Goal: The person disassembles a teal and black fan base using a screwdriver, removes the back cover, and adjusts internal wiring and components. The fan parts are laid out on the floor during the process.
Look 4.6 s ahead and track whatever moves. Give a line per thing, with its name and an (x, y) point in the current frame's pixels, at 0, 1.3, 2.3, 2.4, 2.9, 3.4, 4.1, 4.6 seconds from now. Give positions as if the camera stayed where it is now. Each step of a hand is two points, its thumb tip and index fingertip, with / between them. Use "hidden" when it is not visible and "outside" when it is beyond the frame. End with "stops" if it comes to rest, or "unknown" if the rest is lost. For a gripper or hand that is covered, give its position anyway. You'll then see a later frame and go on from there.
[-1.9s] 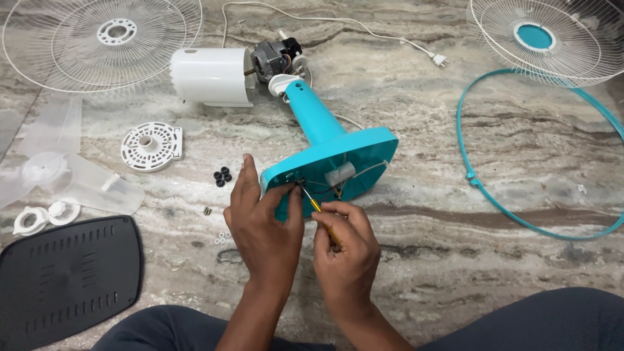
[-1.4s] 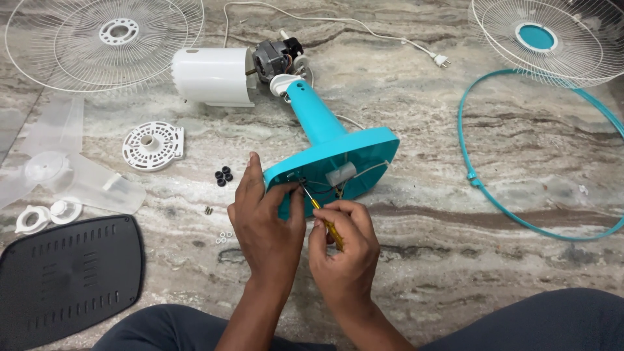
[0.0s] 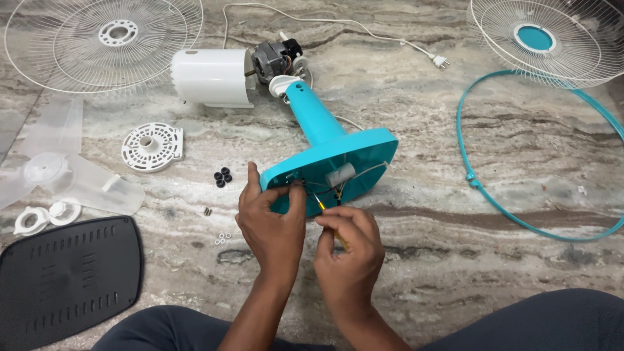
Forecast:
yellow-handled screwdriver: (329, 216) (333, 222) (339, 213) (337, 213) (337, 221) (409, 191) (406, 196) (420, 188)
left hand: (297, 186)/(292, 195) (302, 193)/(295, 199) (338, 237)/(331, 230) (339, 237)/(329, 230) (318, 230)/(321, 235) (293, 225)/(301, 223) (293, 220)/(293, 214) (293, 221)/(296, 213)
right hand: (328, 229)/(321, 221) (325, 224)/(323, 214) (332, 224)/(341, 203) (337, 219)/(328, 207) (322, 234)/(315, 221) (391, 198)/(392, 193) (396, 208)/(399, 203) (405, 194)/(405, 194)

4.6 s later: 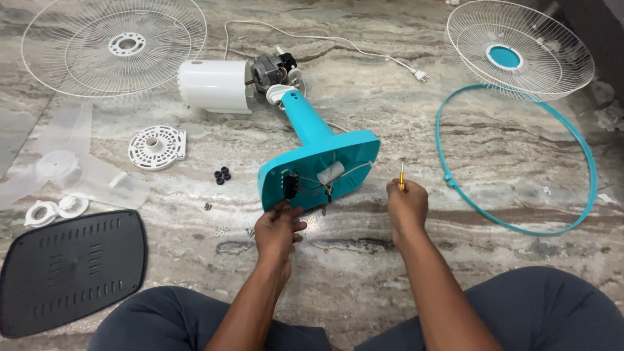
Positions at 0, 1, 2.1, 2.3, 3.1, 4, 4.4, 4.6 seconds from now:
yellow-handled screwdriver: (402, 181) (304, 227) (303, 225) (303, 225) (303, 225) (304, 223) (308, 222) (303, 217)
right hand: (389, 187)/(389, 188) (304, 238)/(309, 234) (303, 238)/(305, 233) (303, 238)/(307, 233) (302, 238)/(306, 233) (306, 240)/(308, 231) (302, 229)/(302, 231) (305, 223)/(299, 236)

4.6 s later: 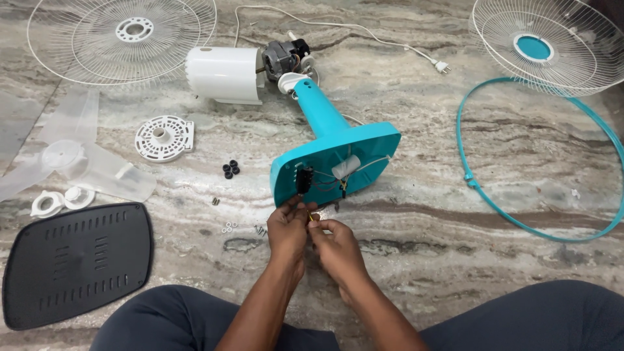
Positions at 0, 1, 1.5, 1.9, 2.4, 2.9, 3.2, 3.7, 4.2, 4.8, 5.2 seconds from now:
left hand: (303, 208)/(304, 198) (304, 209)/(304, 198) (303, 208)/(304, 197) (303, 208)/(304, 198) (300, 206)/(303, 198) (299, 204)/(302, 199) (299, 204)/(302, 199) (296, 204)/(301, 197) (299, 206)/(300, 199) (293, 202)/(263, 191) (274, 199)/(267, 189)
right hand: (315, 223)/(309, 236) (321, 224)/(323, 217) (316, 228)/(319, 222) (315, 224)/(319, 217) (327, 215)/(309, 223) (319, 216)/(316, 217) (317, 217)/(316, 215) (318, 221)/(318, 208) (314, 219)/(323, 210) (321, 220)/(322, 215) (311, 226)/(306, 230)

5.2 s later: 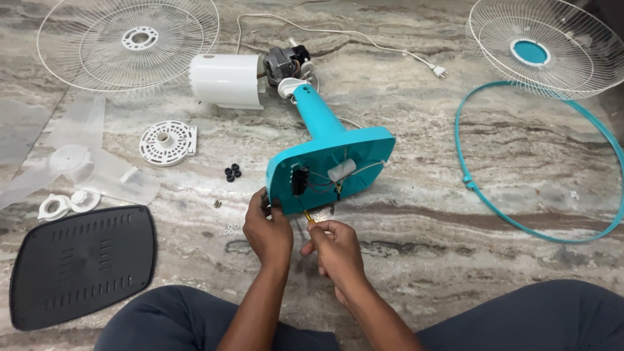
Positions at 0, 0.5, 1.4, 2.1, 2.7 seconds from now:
right hand: (311, 227)/(307, 231) (301, 228)/(299, 237) (312, 231)/(313, 223) (315, 233)/(305, 238) (316, 232)/(314, 221)

